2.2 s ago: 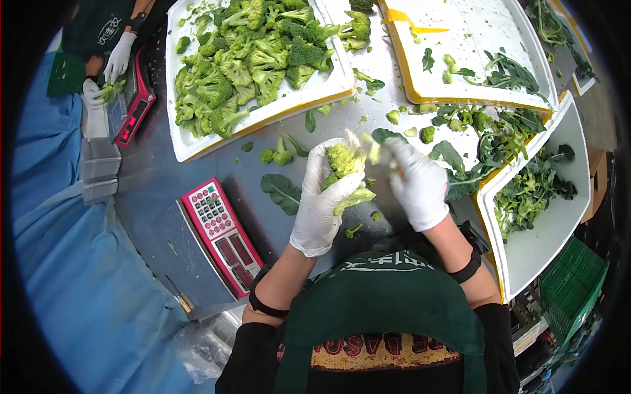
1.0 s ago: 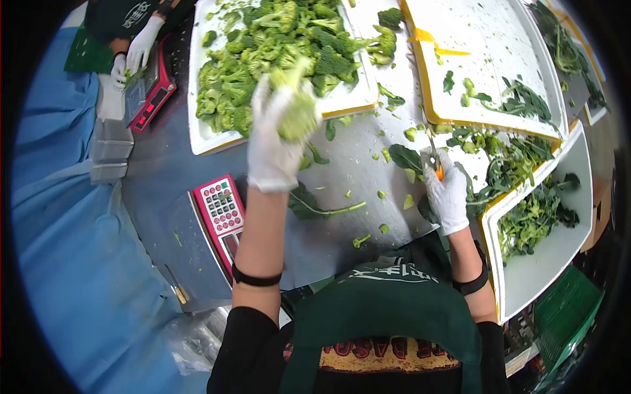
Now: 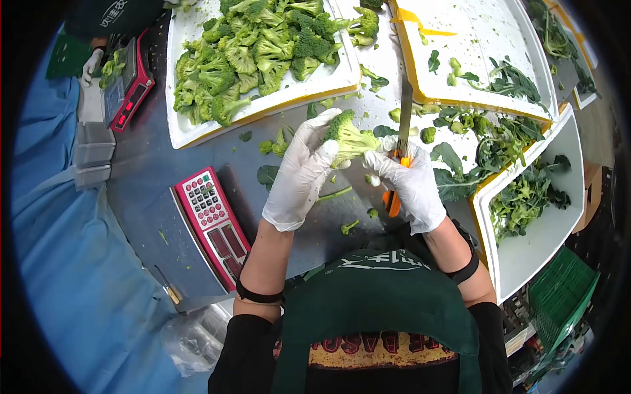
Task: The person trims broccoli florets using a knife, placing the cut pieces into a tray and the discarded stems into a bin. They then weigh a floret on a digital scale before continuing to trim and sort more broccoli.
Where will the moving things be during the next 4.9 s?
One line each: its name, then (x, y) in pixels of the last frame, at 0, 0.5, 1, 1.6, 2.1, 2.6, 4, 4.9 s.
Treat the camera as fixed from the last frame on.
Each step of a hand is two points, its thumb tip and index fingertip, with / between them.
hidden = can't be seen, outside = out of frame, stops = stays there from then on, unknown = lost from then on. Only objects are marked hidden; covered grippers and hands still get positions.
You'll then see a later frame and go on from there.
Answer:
orange-handled knife: (401, 154) (389, 173) (436, 130) (392, 162) (418, 151) (418, 160) (410, 159) (415, 167)
large fan-shaped broccoli floret: (349, 139) (345, 155) (345, 168) (349, 174) (337, 153) (213, 105) (163, 230) (246, 108)
left hand: (329, 138)/(333, 113) (322, 134)/(347, 135) (323, 142)/(358, 151) (326, 146)/(360, 152) (308, 132)/(348, 128) (208, 115)/(192, 102) (160, 226)/(142, 233) (254, 124)/(237, 84)
right hand: (369, 154)/(372, 157) (381, 170)/(376, 150) (425, 132)/(425, 116) (400, 156)/(393, 137) (404, 147)/(408, 142) (400, 153)/(398, 149) (386, 155)/(384, 153) (396, 162)/(393, 157)

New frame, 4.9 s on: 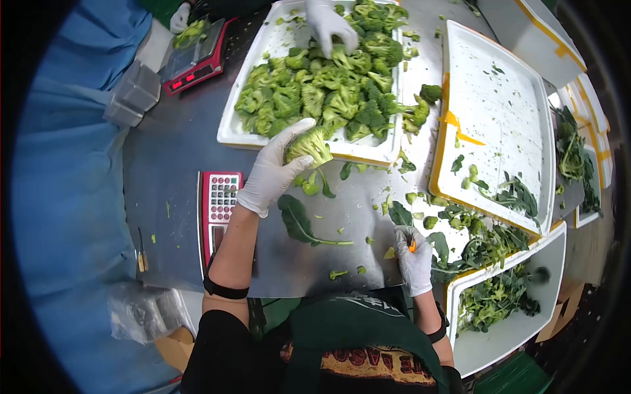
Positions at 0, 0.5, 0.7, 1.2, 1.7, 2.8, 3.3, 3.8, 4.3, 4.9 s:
orange-handled knife: (411, 243) (425, 236) (435, 230) (444, 233) (441, 241) (449, 233) (456, 233) (437, 237) (432, 232) (434, 233)
large fan-shaped broccoli floret: (310, 147) (377, 173) (399, 195) (412, 217) (411, 218) (416, 215) (417, 209) (410, 208) stops
left hand: (310, 162)/(311, 125) (368, 185)/(376, 150) (391, 206)/(404, 172) (404, 232)/(417, 190) (405, 230)/(414, 195) (410, 232)/(422, 199) (412, 222)/(413, 187) (409, 225)/(411, 189) (403, 227)/(420, 197) (410, 227)/(419, 194)
right hand: (398, 235)/(397, 230) (408, 228)/(406, 223) (413, 218)/(417, 208) (423, 220)/(425, 218) (422, 228)/(423, 224) (431, 219)/(430, 218) (444, 217)/(441, 222) (421, 223)/(429, 214) stops

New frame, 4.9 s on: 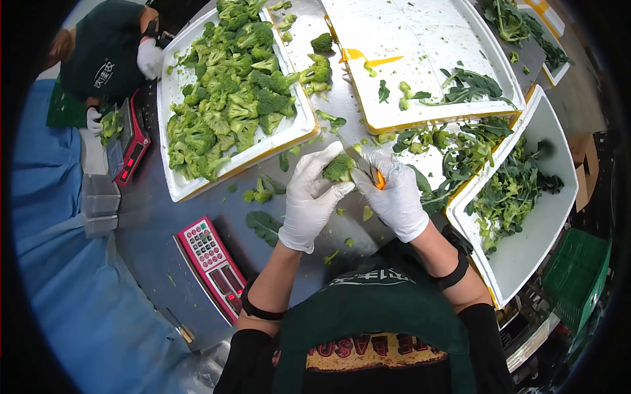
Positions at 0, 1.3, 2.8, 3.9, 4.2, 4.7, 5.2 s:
orange-handled knife: (377, 176) (416, 145) (417, 165) (415, 162) (431, 161) (454, 126) (427, 125)
light green broccoli floret: (317, 74) (329, 46) (288, 92) hidden hidden hidden hidden
small dark green broccoli floret: (322, 43) (322, 43) (322, 43) (312, 27) hidden hidden hidden
white foam lid with yellow tape and leaf scraps: (421, 59) (421, 59) (421, 59) (421, 59) (421, 59) (419, 47) (407, 28)
pile of broccoli leaves and trimmings: (468, 150) (468, 150) (468, 150) (468, 150) (468, 150) (468, 150) (455, 160)
left hand: (348, 184)/(337, 148) (327, 69)/(333, 33) (293, 113)/(274, 76) (298, 31)/(306, 19) (220, 56)/(208, 44) (384, 166)/(366, 119) (409, 218)/(403, 157)
right hand: (355, 176)/(358, 162) (396, 138)/(395, 137) (397, 157)/(393, 156) (396, 153)/(396, 148) (412, 151)/(412, 145) (444, 107)/(443, 113) (410, 98)/(407, 106)

